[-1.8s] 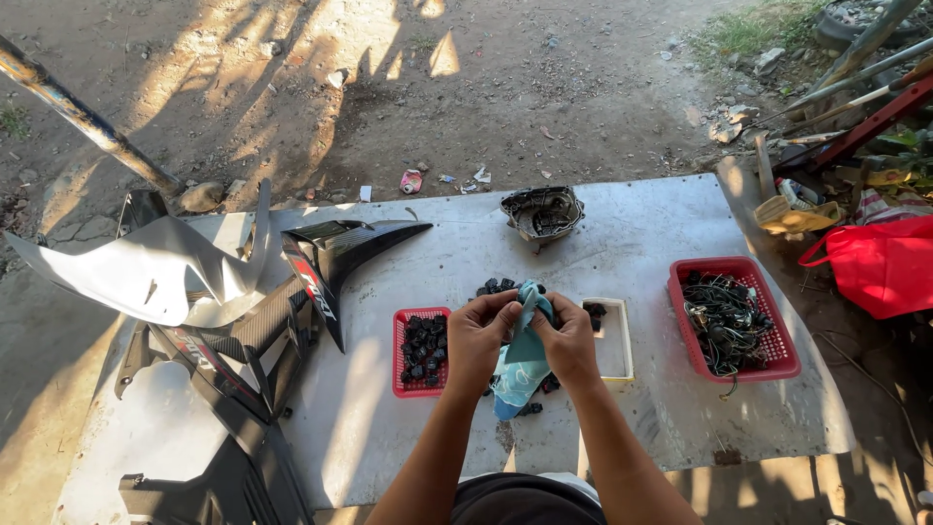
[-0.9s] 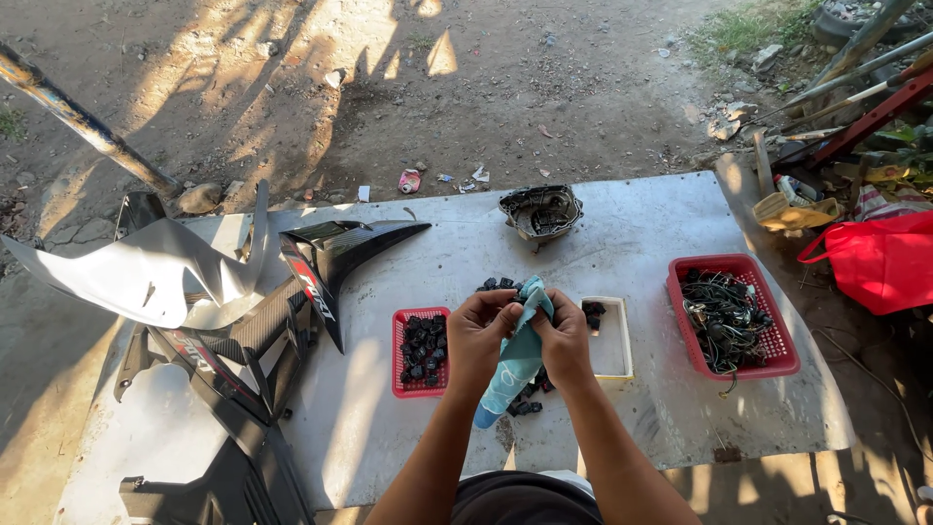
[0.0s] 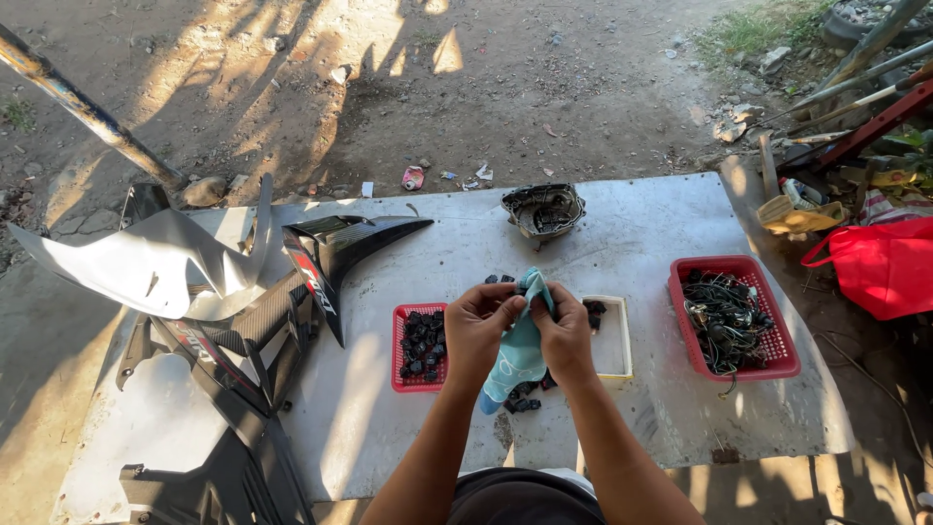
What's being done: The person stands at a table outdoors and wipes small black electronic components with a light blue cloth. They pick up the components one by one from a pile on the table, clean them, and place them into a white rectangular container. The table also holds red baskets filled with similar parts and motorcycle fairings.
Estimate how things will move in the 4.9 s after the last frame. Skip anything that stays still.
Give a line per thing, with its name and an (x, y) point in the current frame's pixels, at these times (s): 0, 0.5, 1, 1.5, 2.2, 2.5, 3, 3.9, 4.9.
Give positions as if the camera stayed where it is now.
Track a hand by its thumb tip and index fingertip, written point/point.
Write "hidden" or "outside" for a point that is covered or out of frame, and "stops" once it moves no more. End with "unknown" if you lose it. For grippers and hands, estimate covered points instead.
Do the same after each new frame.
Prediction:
light blue cloth: (519, 343) (524, 350) (534, 348) (536, 346) (532, 336) (538, 337) (533, 349) stops
left hand: (527, 299)/(516, 287) (531, 301)/(520, 288) (519, 295)/(515, 286) (515, 295)/(516, 289) (532, 302)/(525, 285) (541, 308)/(535, 289) (540, 308)/(537, 284) (539, 313)/(531, 289) (543, 317)/(535, 294)
right hand: (530, 287)/(525, 299) (540, 287)/(532, 302) (596, 278)/(554, 282) (581, 284)/(564, 263) (541, 290)/(535, 306) (564, 278)/(554, 304) (549, 299)/(538, 289) (546, 304)/(541, 289) (546, 298)/(540, 303)

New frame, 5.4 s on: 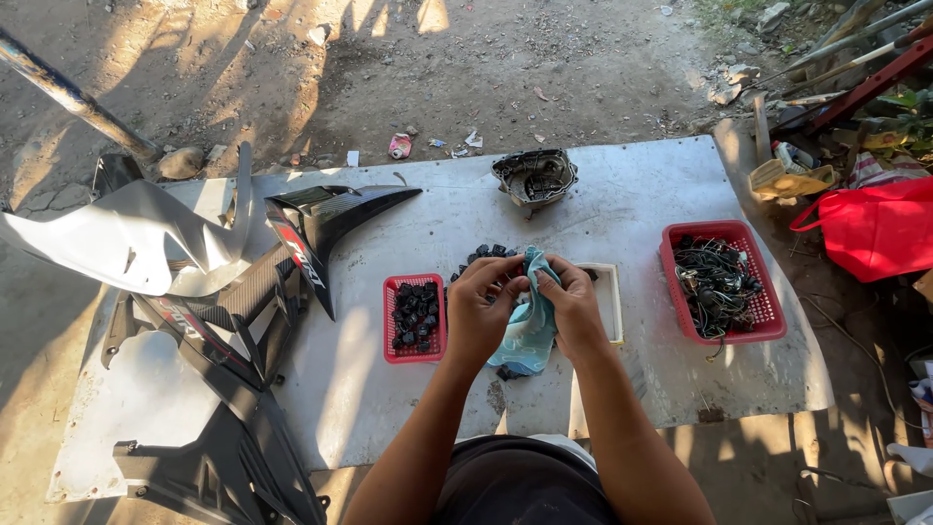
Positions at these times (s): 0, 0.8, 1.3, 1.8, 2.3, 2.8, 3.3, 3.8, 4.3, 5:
left hand: (527, 277)/(523, 252) (513, 265)/(508, 243) (538, 286)/(533, 261) (512, 277)/(514, 247) (510, 281)/(511, 262) (512, 282)/(512, 262) (515, 282)/(519, 266) (515, 285)/(518, 266) (513, 284)/(519, 272) (512, 289)/(522, 278)
right hand: (536, 267)/(528, 265) (567, 246)/(555, 246) (545, 250)/(538, 274) (523, 266)/(521, 271) (528, 273)/(529, 281) (529, 269)/(529, 278) (527, 272)/(531, 279) (527, 275)/(530, 279) (524, 283)/(528, 276) (527, 286)/(533, 284)

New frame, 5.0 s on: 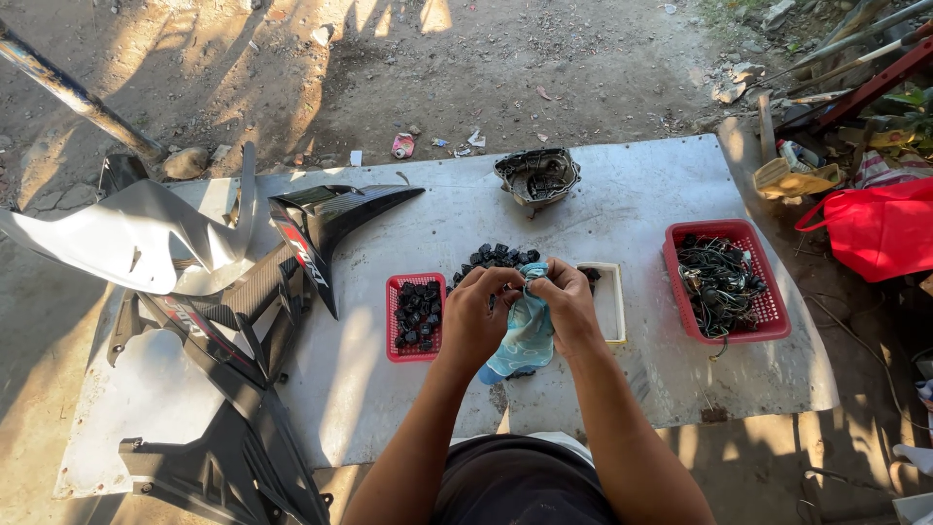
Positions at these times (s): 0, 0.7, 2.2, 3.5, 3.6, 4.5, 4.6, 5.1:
right hand: (528, 287)/(534, 285) (536, 278)/(538, 254) (537, 268)/(557, 266) (529, 266)/(545, 270) (535, 263)/(551, 267) (528, 286)/(530, 272) stops

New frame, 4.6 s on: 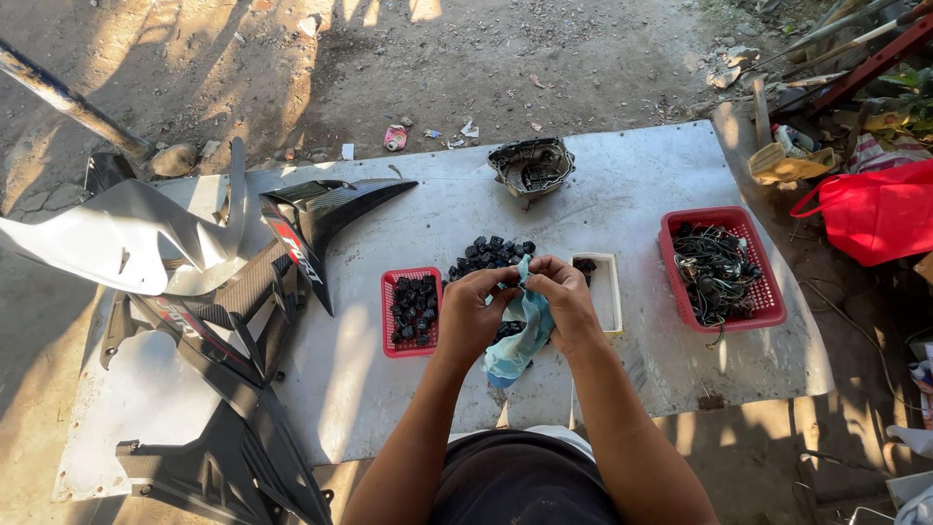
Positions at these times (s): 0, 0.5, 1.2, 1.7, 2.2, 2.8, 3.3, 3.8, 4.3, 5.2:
light blue cloth: (525, 324) (518, 322) (515, 322) (516, 323) (502, 329) (530, 346) (582, 327) (606, 298) (590, 302) (579, 314)
small black switch with red button: hidden hidden hidden hidden (491, 292) (531, 305) (584, 286) (605, 271) (592, 277) (583, 282)
left hand: (514, 288)/(517, 267) (510, 289)/(512, 270) (507, 290)/(514, 271) (505, 287)/(510, 269) (499, 300)/(495, 276) (525, 298)/(531, 299) (576, 290)/(583, 280) (596, 277)/(597, 267) (586, 281)/(585, 279) (578, 288)/(579, 286)
right hand: (525, 282)/(527, 268) (520, 284)/(522, 270) (522, 283)/(521, 272) (521, 274)/(509, 272) (515, 293)/(510, 277) (559, 301)/(544, 316) (586, 290)/(588, 287) (611, 269)/(608, 272) (593, 278)/(593, 283) (590, 283)/(588, 286)

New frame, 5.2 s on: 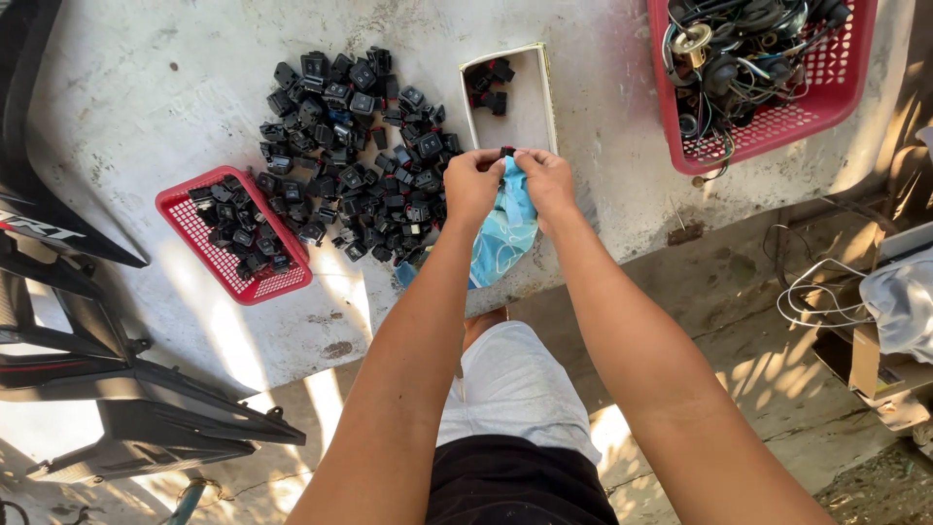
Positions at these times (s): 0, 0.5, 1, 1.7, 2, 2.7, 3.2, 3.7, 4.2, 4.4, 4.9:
light blue cloth: (501, 226) (504, 199) (507, 198) (459, 215) (449, 230) (448, 240) (439, 243) (437, 243) (387, 262) (383, 279) (260, 384)
small black switch with red button: (504, 153) (501, 112) (503, 97) (492, 85) stops
small black switch with red button: hidden hidden hidden hidden hidden (395, 177) (386, 178) (377, 185) (320, 220) (293, 254) (147, 435)
left hand: (497, 162)/(500, 152) (503, 125)/(495, 109) (504, 118)/(494, 93) (423, 160)/(434, 148) (384, 190)/(394, 175) (392, 191)/(388, 169) (383, 179)/(385, 179) (378, 189)/(378, 189) (318, 225)/(324, 217) (289, 259)/(299, 245) (138, 447)/(149, 416)
right hand: (518, 154)/(515, 152) (514, 118)/(508, 110) (515, 111)/(509, 95) (441, 144)/(435, 138) (407, 172)/(402, 165) (413, 184)/(407, 158) (394, 190)/(390, 173) (397, 196)/(389, 187) (373, 236)/(366, 216) (359, 277)/(353, 266) (232, 346)/(233, 334)

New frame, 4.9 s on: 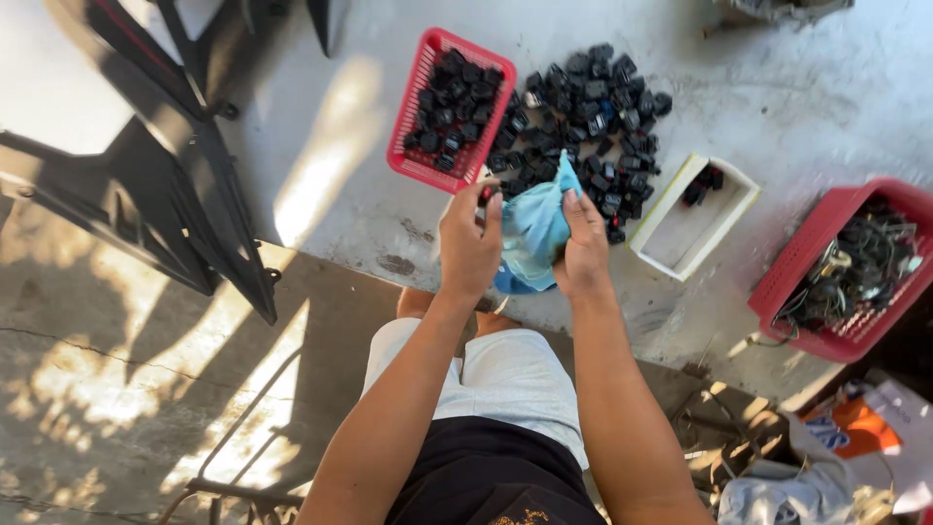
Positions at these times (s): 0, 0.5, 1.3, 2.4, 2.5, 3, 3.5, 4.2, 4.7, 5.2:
light blue cloth: (536, 226) (367, 343) (11, 469) outside outside outside outside outside outside outside
small black switch with red button: (488, 193) (305, 371) outside outside outside outside hidden hidden hidden hidden
left hand: (497, 195)/(497, 183) (336, 393)/(250, 298) outside outside outside outside outside outside outside outside
right hand: (571, 191)/(556, 184) (360, 315)/(347, 342) outside outside outside outside outside unknown

